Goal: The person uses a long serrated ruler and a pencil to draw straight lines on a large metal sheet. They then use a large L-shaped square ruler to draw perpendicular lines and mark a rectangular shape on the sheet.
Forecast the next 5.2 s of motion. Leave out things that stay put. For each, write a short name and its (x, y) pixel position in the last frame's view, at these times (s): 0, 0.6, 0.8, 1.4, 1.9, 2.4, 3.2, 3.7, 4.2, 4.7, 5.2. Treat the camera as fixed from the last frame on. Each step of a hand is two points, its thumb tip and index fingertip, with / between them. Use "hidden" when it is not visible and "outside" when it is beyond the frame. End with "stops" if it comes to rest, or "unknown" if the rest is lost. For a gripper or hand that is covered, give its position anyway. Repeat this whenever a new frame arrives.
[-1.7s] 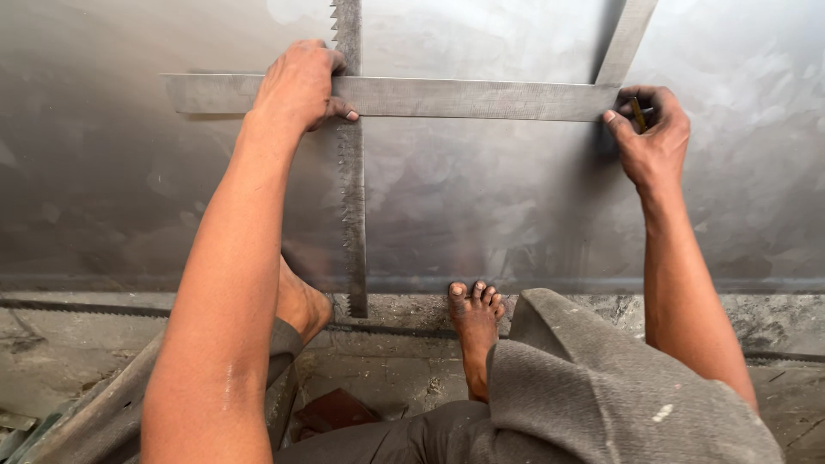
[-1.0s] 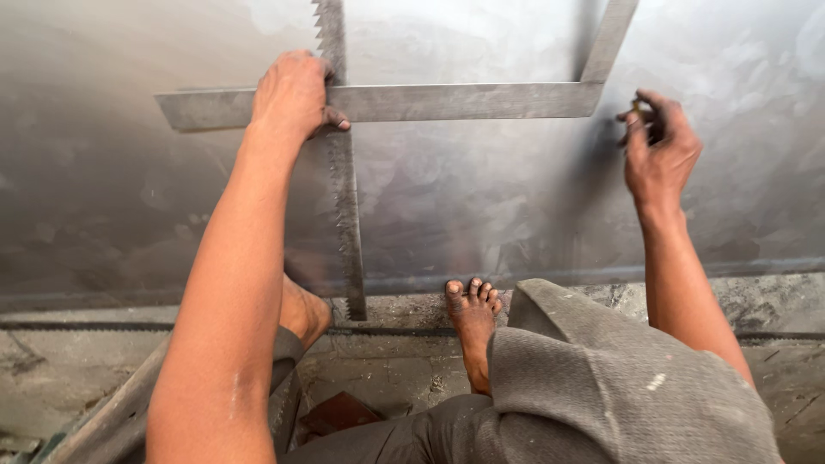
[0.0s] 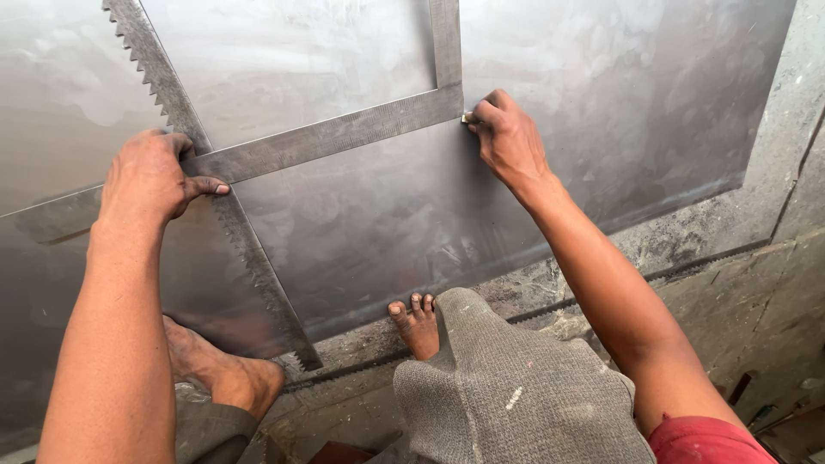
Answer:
L-shaped steel square ruler: (299, 144) (299, 146) (300, 146) (297, 147) (412, 110) (465, 96) (459, 100) (459, 100) (464, 99) (458, 99) (468, 95)
left hand: (229, 196)/(187, 154) (229, 194)/(188, 153) (231, 195)/(188, 154) (225, 192)/(188, 153) (353, 145)/(326, 110) (400, 135)/(372, 103) (391, 142)/(368, 107) stops
right hand: (480, 122)/(475, 120) (475, 129)/(475, 118) (472, 128)/(471, 118) (486, 190)/(478, 189) (552, 137)/(557, 134) (547, 139)/(551, 135) stops

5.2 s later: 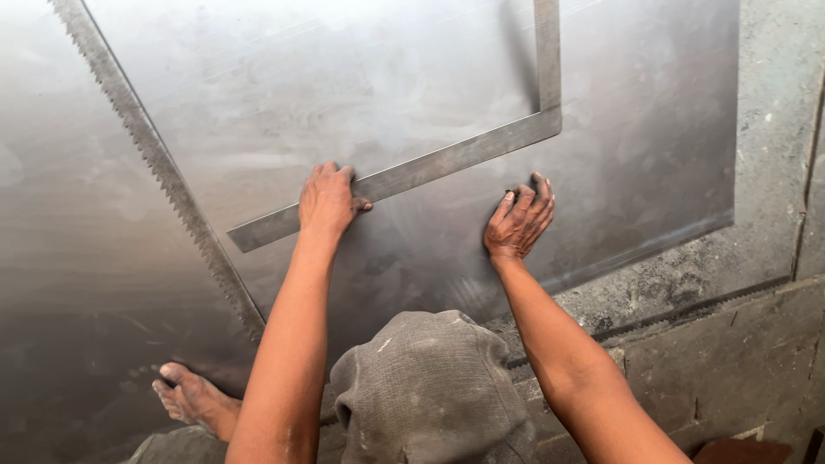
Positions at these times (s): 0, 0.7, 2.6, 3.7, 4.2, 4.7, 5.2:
L-shaped steel square ruler: (436, 165) (405, 157) (59, 260) (302, 206) (296, 217) (295, 219) (324, 202)
small yellow marking tool: hidden hidden hidden (416, 210) (416, 212) (416, 213) (499, 203)
left hand: (370, 206)/(351, 182) (340, 183)/(322, 158) (36, 387)/outside (235, 248)/(206, 222) (236, 259)/(218, 229) (241, 261)/(213, 237) (274, 237)/(248, 211)
right hand: (509, 195)/(516, 188) (512, 192)/(520, 188) (262, 264)/(254, 256) (407, 204)/(412, 180) (404, 204)/(409, 178) (411, 202)/(415, 178) (486, 196)/(509, 179)

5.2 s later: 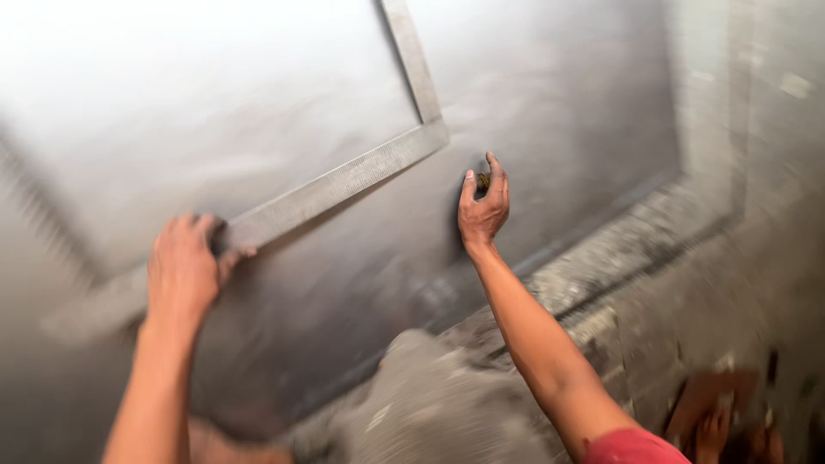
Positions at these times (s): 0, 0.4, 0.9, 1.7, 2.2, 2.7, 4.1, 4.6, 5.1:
L-shaped steel square ruler: (303, 204) (445, 127) (502, 103) (527, 87) (348, 165) (224, 246) (254, 245) (258, 247) (260, 251)
small yellow marking tool: (482, 180) hidden hidden (564, 149) (572, 144) (364, 228) (384, 224) (322, 246) (353, 232)
left hand: (253, 250)/(219, 225) (353, 190)/(327, 163) (409, 159)/(391, 136) (418, 149)/(420, 138) (231, 233)/(204, 206) (101, 331)/(53, 314) (132, 334)/(88, 313) (134, 339)/(87, 314) (132, 344)/(88, 326)
right hand: (469, 175)/(488, 155) (538, 150)/(562, 141) (528, 156)/(555, 145) (551, 146)/(572, 137) (560, 143)/(584, 124) (349, 224)/(361, 179) (367, 221)/(374, 180) (325, 246)/(317, 240) (344, 234)/(341, 203)

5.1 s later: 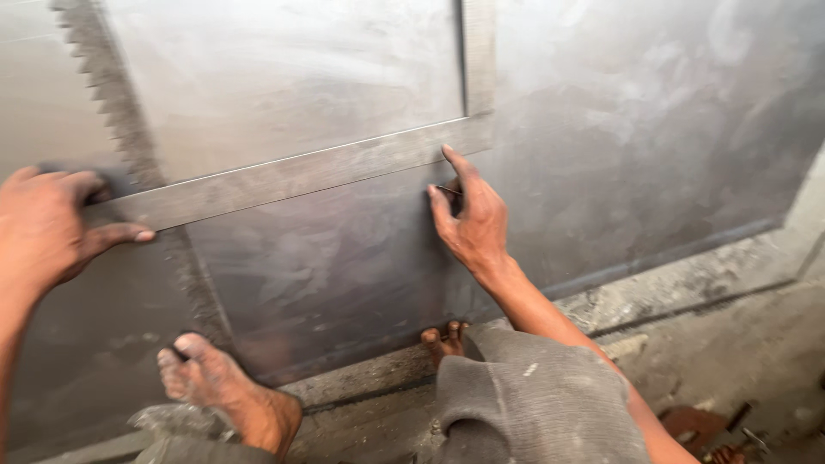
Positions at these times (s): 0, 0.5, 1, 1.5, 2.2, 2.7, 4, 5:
L-shaped steel square ruler: (309, 173) (315, 167) (315, 167) (315, 167) (316, 167) (297, 174) (352, 162) (350, 161)
small yellow marking tool: (449, 191) (369, 193) (346, 187) (378, 192) (376, 216) (374, 232) (555, 101) (557, 106)
left hand: (146, 241)/(96, 206) (155, 231)/(105, 195) (159, 232)/(108, 194) (157, 233)/(107, 196) (159, 232)/(110, 195) (148, 237)/(98, 209) (196, 230)/(149, 193) (192, 226)/(147, 190)
right hand: (435, 189)/(447, 152) (366, 201)/(363, 186) (356, 194)/(356, 190) (374, 199)/(373, 185) (386, 300)/(389, 297) (383, 234)/(372, 221) (520, 112)/(536, 86) (528, 106)/(536, 94)

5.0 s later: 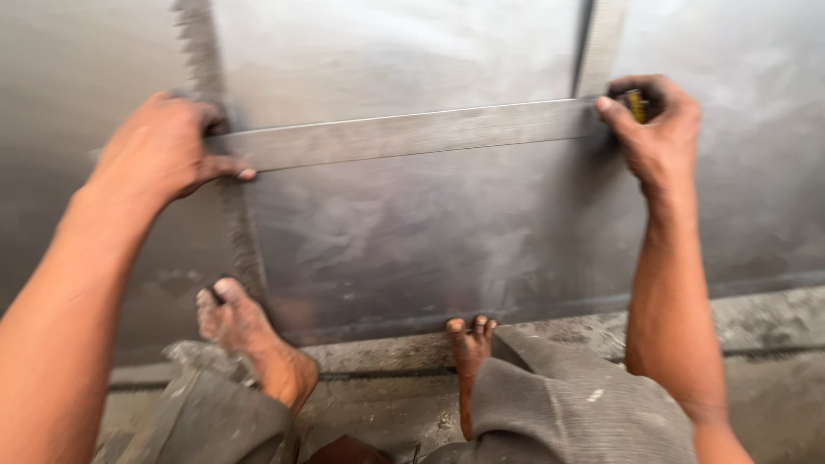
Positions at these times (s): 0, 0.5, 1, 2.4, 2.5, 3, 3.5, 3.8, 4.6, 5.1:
L-shaped steel square ruler: (406, 134) (411, 132) (416, 132) (384, 144) (383, 143) (389, 156) (288, 70) outside outside outside
small yellow marking tool: (635, 106) (640, 97) (649, 98) (609, 156) (599, 149) hidden hidden hidden hidden hidden
left hand: (247, 177)/(212, 135) (253, 179)/(217, 128) (260, 179)/(216, 124) (233, 181)/(191, 156) (235, 182)/(190, 149) (245, 179)/(210, 137) (78, 124)/outside (11, 66)/outside outside outside
right hand: (602, 102)/(614, 90) (599, 104)/(617, 89) (611, 109)/(624, 90) (600, 157)/(606, 148) (603, 155)/(608, 155) (604, 174)/(607, 162) (555, 180)/(561, 172) (549, 172)/(555, 161) (805, 227)/(820, 202) outside

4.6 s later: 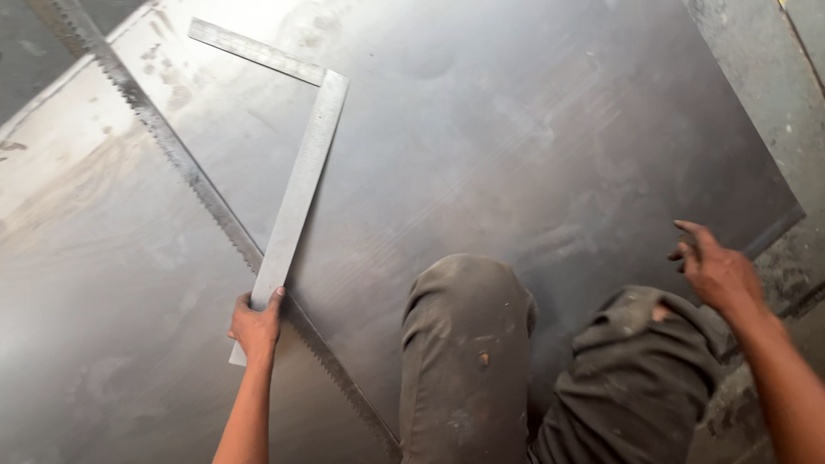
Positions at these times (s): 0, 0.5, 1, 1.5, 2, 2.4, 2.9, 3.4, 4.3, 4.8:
L-shaped steel square ruler: (300, 193) (291, 170) (228, 137) (220, 127) (234, 154) (240, 154) (240, 155) (264, 138) (265, 137) (256, 149)
small yellow marking tool: hidden hidden (407, 10) (336, 8) (338, 31) (340, 47) (343, 45) (362, 30) stops
left hand: (281, 289)/(253, 296) (265, 249)/(233, 246) (172, 191)/(135, 186) (157, 205)/(122, 204) (176, 213)/(138, 212) (183, 220)/(150, 212) (183, 223)/(151, 212) (199, 210)/(170, 200) (207, 207)/(180, 196) (209, 220)/(177, 206)
right hand: (685, 250)/(684, 227) (680, 137)/(669, 141) (387, 26)/(388, 1) (324, 31)/(330, 16) (328, 71)/(328, 56) (336, 70)/(335, 52) (337, 72)/(337, 53) (349, 50)/(352, 31) stops

